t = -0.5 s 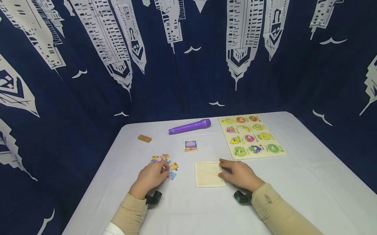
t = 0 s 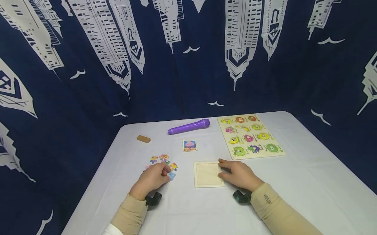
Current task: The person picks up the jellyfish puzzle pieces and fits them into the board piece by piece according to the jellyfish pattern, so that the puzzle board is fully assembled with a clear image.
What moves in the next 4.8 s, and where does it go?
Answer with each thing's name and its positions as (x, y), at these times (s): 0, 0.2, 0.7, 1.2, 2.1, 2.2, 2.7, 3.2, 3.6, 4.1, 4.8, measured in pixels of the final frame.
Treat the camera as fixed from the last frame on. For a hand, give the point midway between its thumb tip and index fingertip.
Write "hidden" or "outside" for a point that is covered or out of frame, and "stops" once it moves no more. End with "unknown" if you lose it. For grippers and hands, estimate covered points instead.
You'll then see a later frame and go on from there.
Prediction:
blue and pink corner puzzle piece: (172, 176) (173, 176) (174, 174) (180, 173) (205, 169) (208, 167) (212, 168) stops
left hand: (174, 176) (174, 176) (176, 171) (182, 169) (207, 165) (210, 163) (212, 167) (214, 168) (215, 168) (216, 168) (168, 167)

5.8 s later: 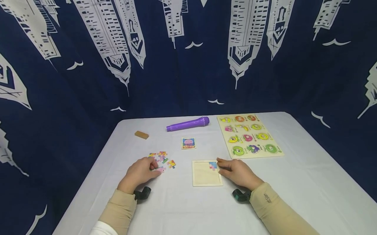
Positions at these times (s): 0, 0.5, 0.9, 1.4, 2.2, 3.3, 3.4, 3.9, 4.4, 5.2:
pink jellyfish face puzzle piece: (160, 169) (162, 169) (163, 168) (179, 171) (205, 165) stops
left hand: (162, 171) (163, 168) (163, 165) (179, 167) (206, 161) (207, 162) (208, 163) (213, 168) (212, 166) (166, 159)

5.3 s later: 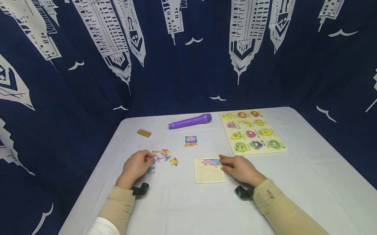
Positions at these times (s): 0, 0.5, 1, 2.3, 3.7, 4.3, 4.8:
blue, teal and pink corner puzzle piece: (151, 170) (151, 170) (150, 170) (183, 165) (201, 163) stops
left hand: (157, 160) (156, 170) (154, 172) (186, 161) (204, 160) (206, 164) (206, 164)

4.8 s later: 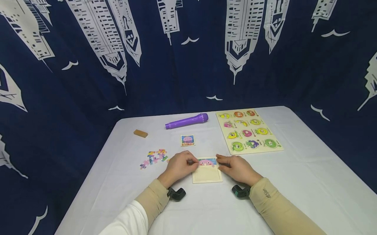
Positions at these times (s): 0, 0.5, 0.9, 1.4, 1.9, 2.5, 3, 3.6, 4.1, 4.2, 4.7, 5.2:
pink and blue edge puzzle piece: (153, 160) (153, 160) (154, 160) (155, 160) (156, 160) (161, 166) stops
left hand: (203, 163) (202, 164) (186, 155) (157, 157) (157, 160) (162, 159) (165, 158) (167, 156) (168, 154) (168, 155) (167, 153) (166, 167)

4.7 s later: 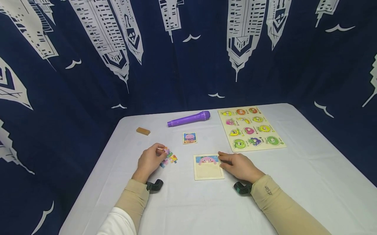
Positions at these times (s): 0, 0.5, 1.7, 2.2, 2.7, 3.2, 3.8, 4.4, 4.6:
pink and blue edge puzzle piece: (165, 163) (165, 163) (172, 163) (177, 161) (192, 164) (202, 163) (217, 164) (215, 166) (214, 166)
left hand: (169, 151) (168, 164) (178, 158) (183, 158) (196, 165) (207, 163) (221, 160) (219, 166) (219, 167)

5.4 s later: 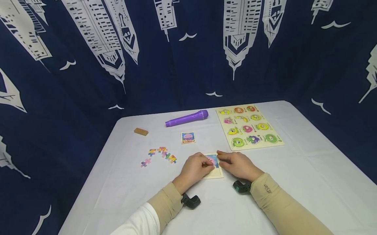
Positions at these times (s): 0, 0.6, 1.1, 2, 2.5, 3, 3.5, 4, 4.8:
pink and purple-blue edge puzzle piece: (145, 163) (145, 163) (145, 163) hidden hidden (149, 163) (151, 160) (157, 159) (163, 158)
left hand: (217, 166) (216, 167) (216, 167) (177, 152) (150, 160) (153, 161) (155, 156) (160, 155) (164, 157)

